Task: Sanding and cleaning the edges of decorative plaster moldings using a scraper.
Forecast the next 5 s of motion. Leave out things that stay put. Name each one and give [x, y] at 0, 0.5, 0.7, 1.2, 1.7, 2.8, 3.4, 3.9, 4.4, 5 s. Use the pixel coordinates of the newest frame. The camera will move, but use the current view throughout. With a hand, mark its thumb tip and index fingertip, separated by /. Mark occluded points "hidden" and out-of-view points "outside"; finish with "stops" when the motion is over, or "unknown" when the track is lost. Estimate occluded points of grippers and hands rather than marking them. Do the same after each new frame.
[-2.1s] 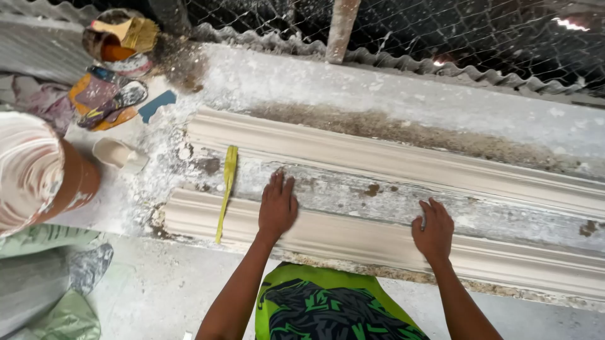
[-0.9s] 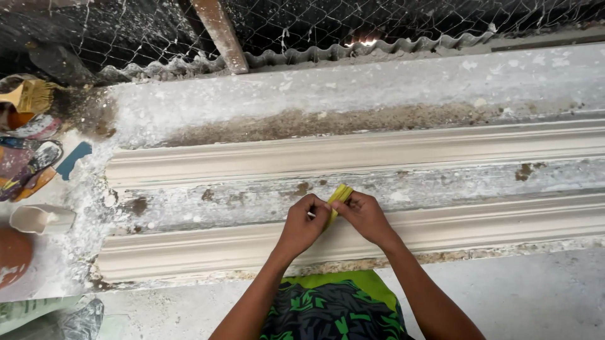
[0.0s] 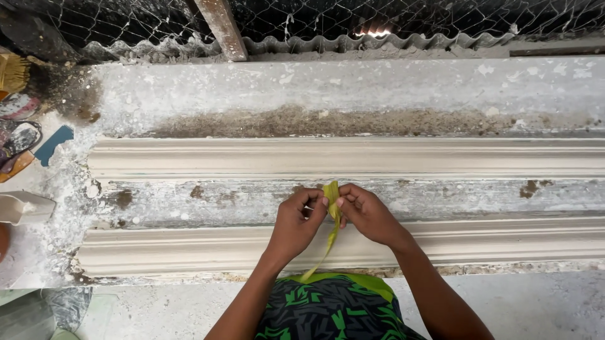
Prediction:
yellow plastic twine strip: [333, 203] [333, 201] [329, 202] [332, 210] [329, 209] [344, 204] [373, 195] [344, 204] [340, 200] [339, 205]
thin yellow twine strand: hidden hidden hidden hidden hidden [282, 210] [248, 218] stops
left hand: [325, 201]/[326, 197] [325, 202]/[326, 197] [324, 203]/[324, 200] [324, 205]/[322, 202] [321, 203]/[322, 202] [278, 191]/[282, 198] [245, 184]/[227, 173] [333, 209]/[338, 188] [332, 208]/[334, 204] [328, 206]/[325, 200]
right hand: [338, 201]/[330, 202] [329, 201]/[329, 203] [333, 201]/[328, 204] [336, 200]/[330, 186] [339, 198]/[332, 195] [360, 203]/[357, 214] [376, 193]/[377, 193] [337, 217]/[341, 210] [339, 213]/[336, 202] [336, 205]/[334, 204]

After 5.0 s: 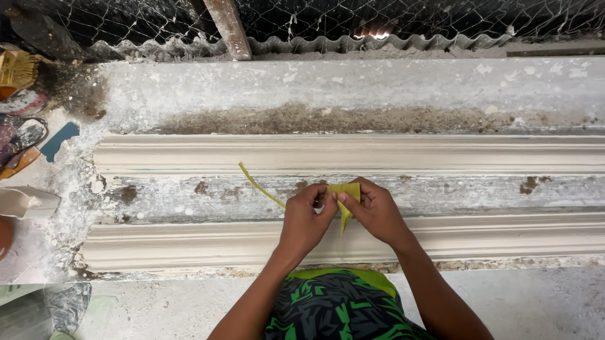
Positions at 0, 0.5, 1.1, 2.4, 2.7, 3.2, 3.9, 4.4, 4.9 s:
yellow plastic twine strip: [345, 196] [505, 174] [362, 192] [353, 197] [491, 178] [370, 201] [283, 205] [271, 212] [247, 227]
thin yellow twine strand: hidden [309, 182] [284, 174] stops
thin yellow twine strand with a wide tip: hidden hidden hidden hidden [298, 180] [281, 212] [242, 183] stops
left hand: [336, 196]/[332, 191] [263, 178]/[261, 179] [329, 187]/[330, 169] [342, 190]/[340, 187] [269, 174]/[272, 176] [272, 191]/[247, 176] [282, 219]/[296, 224] [264, 229]/[273, 240] [229, 223]/[226, 207]
right hand: [342, 196]/[340, 196] [571, 166]/[554, 170] [367, 193]/[363, 183] [356, 201]/[353, 196] [544, 175]/[537, 184] [385, 182]/[383, 183] [317, 213]/[308, 220] [280, 209]/[265, 208] [249, 212]/[251, 214]

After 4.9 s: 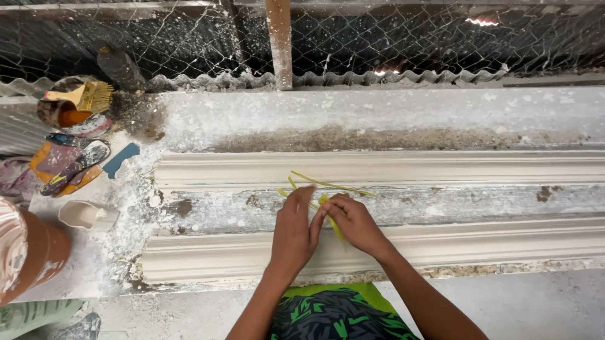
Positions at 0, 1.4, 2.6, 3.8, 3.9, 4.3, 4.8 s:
yellow plastic twine strip: [331, 215] [342, 187] [319, 233] [324, 218] [325, 217] [323, 210] [316, 213]
left hand: [322, 208]/[318, 194] [324, 210]/[323, 207] [334, 259]/[335, 259] [317, 210]/[316, 211] [318, 213]/[316, 213] [320, 216]/[319, 210] [315, 215]/[317, 214]
right hand: [327, 204]/[325, 208] [330, 195]/[322, 200] [346, 256]/[330, 251] [324, 217]/[332, 208] [324, 217]/[334, 211] [326, 213]/[332, 209] [322, 212]/[315, 208]

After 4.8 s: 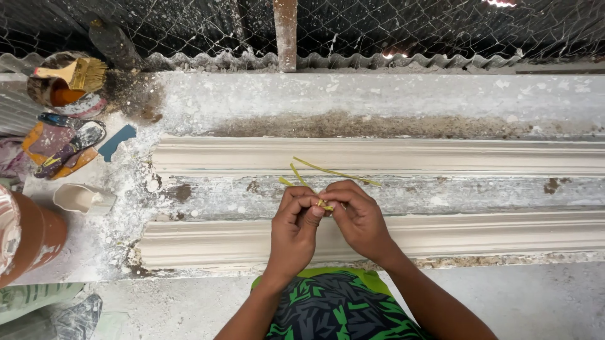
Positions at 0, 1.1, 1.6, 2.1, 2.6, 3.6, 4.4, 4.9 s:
yellow plastic twine strip: [324, 205] [346, 200] [351, 190] [349, 197] [336, 194] [367, 207] [452, 200] [429, 192]
left hand: [324, 207]/[325, 206] [346, 208]/[342, 206] [340, 207]/[340, 199] [331, 211]/[333, 226] [327, 205]/[334, 198] [344, 221]/[354, 227] [404, 214]/[411, 213] [386, 189]/[388, 188]
right hand: [330, 204]/[324, 200] [353, 201]/[356, 197] [369, 188]/[369, 185] [356, 205]/[354, 215] [346, 195]/[336, 195] [377, 190]/[375, 196] [427, 198]/[428, 203] [412, 214]/[419, 216]

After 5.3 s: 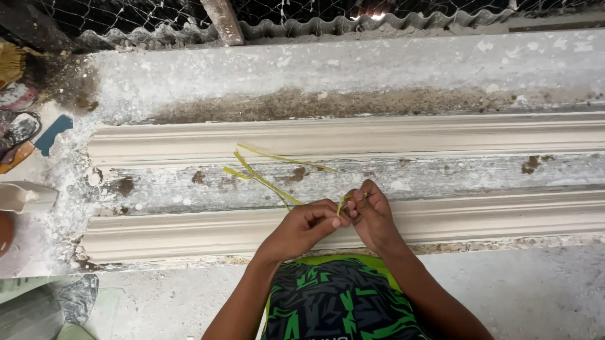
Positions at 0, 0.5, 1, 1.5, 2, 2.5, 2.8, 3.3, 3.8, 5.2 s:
yellow plastic twine strip: [342, 203] [316, 206] [339, 189] [344, 193] stops
thin yellow twine strand: [267, 183] [267, 183] [267, 183] [266, 179] [308, 191] [366, 184] [362, 188] [343, 204] hidden [350, 180]
left hand: [337, 221]/[343, 225] [305, 191]/[301, 186] [288, 204]/[297, 194] [299, 206]/[304, 195] [344, 228]/[348, 216] [339, 217]/[344, 211] [332, 204]/[339, 200] [344, 199]/[329, 199] [322, 215]/[340, 201] [348, 217]/[344, 209]
right hand: [356, 194]/[359, 198] [336, 207]/[339, 208] [360, 178]/[362, 172] [364, 188]/[366, 178] [350, 198]/[332, 215] [367, 180]/[360, 190] [368, 182]/[359, 188] [356, 192]/[336, 194] [345, 206]/[345, 213] [352, 190]/[344, 185]

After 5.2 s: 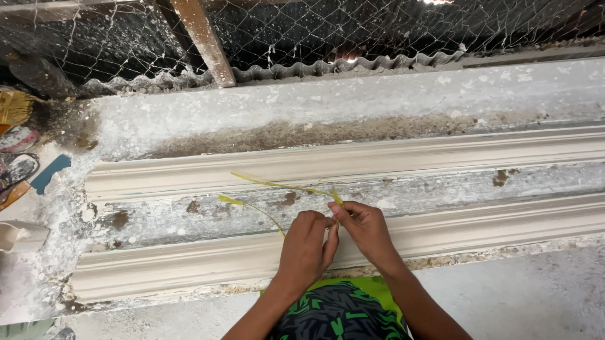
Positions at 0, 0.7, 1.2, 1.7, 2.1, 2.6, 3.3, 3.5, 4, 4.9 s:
thin yellow twine strand: [337, 200] hidden hidden [292, 238] [273, 244] [259, 233] [259, 227] [267, 224] [276, 226] [285, 224]
left hand: [336, 229]/[332, 222] [336, 262]/[340, 269] [307, 257]/[312, 253] [283, 228]/[287, 230] [263, 239]/[268, 239] [252, 236]/[255, 231] [255, 232]/[260, 230] [263, 231]/[267, 232] [275, 231]/[274, 232] [269, 230]/[278, 225]
right hand: [338, 208]/[331, 204] [341, 256]/[338, 260] [314, 248]/[312, 249] [291, 240]/[301, 231] [272, 245]/[280, 245] [270, 228]/[265, 225] [263, 236]/[260, 225] [268, 233]/[267, 228] [284, 229]/[286, 225] [277, 236]/[276, 208]

